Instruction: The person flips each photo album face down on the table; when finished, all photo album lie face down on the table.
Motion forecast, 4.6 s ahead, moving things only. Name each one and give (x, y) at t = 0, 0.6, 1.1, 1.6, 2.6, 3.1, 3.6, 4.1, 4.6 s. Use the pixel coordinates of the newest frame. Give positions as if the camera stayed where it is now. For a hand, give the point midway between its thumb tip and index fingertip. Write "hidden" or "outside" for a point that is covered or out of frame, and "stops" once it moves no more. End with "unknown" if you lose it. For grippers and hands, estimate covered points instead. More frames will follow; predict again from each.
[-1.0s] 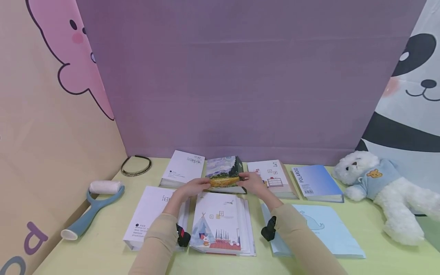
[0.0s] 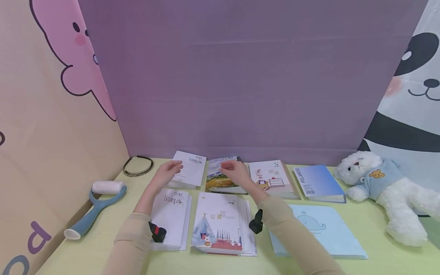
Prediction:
left hand: (191, 163) (177, 168) (176, 170) (177, 174) (176, 178) (178, 173) (177, 170) (178, 162) (180, 162)
right hand: (229, 166) (210, 168) (201, 170) (201, 177) (203, 178) (205, 177) (203, 176) (195, 177) (193, 169)

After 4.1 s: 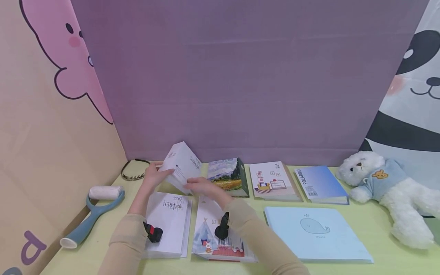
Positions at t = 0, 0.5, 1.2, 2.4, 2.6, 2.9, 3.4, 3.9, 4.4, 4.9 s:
small white photo album: (181, 167) (179, 167) (181, 166) (193, 164) (196, 165) (199, 165) (202, 166) (200, 168) (192, 169) (186, 170)
left hand: (178, 165) (179, 165) (180, 161) (194, 169) (197, 169) (200, 171) (203, 172) (201, 175) (194, 176) (190, 178)
right hand: (195, 180) (193, 172) (195, 164) (209, 158) (212, 158) (213, 157) (217, 157) (212, 164) (206, 167) (204, 170)

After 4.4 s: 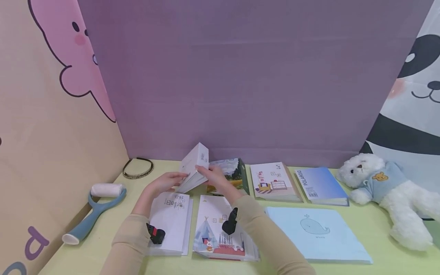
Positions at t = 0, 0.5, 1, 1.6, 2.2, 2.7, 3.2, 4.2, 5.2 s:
small white photo album: (193, 168) (188, 169) (184, 171) (182, 174) stops
left hand: (196, 175) (192, 177) (191, 179) (191, 181) (192, 180) (191, 175) (210, 170) (276, 215) (279, 222)
right hand: (208, 166) (206, 169) (205, 173) (204, 176) (204, 176) (209, 175) (236, 173) (291, 216) (298, 245)

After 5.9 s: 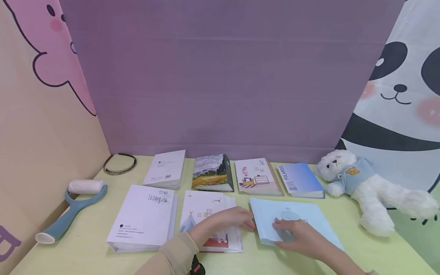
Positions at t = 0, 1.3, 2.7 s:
light blue whale photo album: (296, 224) (295, 219) (288, 194)
left hand: (263, 216) (267, 203) (279, 203)
right hand: (279, 230) (276, 208) (312, 175)

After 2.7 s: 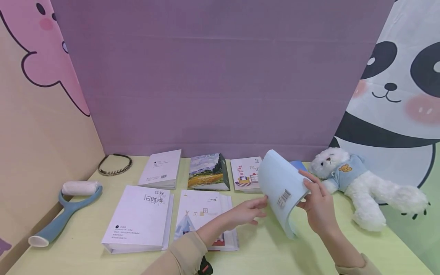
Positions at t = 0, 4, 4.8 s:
light blue whale photo album: (283, 192) (290, 219) (292, 219)
left hand: (274, 201) (268, 215) (204, 191)
right hand: (306, 173) (319, 204) (239, 196)

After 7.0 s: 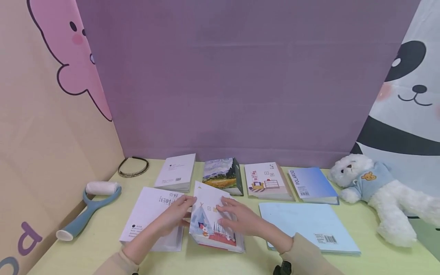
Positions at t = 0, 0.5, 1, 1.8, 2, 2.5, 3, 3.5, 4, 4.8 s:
tent illustration photo album: (216, 217) (217, 213) (214, 209) (213, 208) (216, 209) (224, 213) (226, 222) stops
left hand: (206, 197) (209, 188) (209, 184) (216, 189) (216, 194) (223, 205) (224, 218) (222, 216) stops
right hand: (226, 211) (224, 204) (221, 196) (227, 194) (230, 195) (239, 193) (248, 205) (251, 212) stops

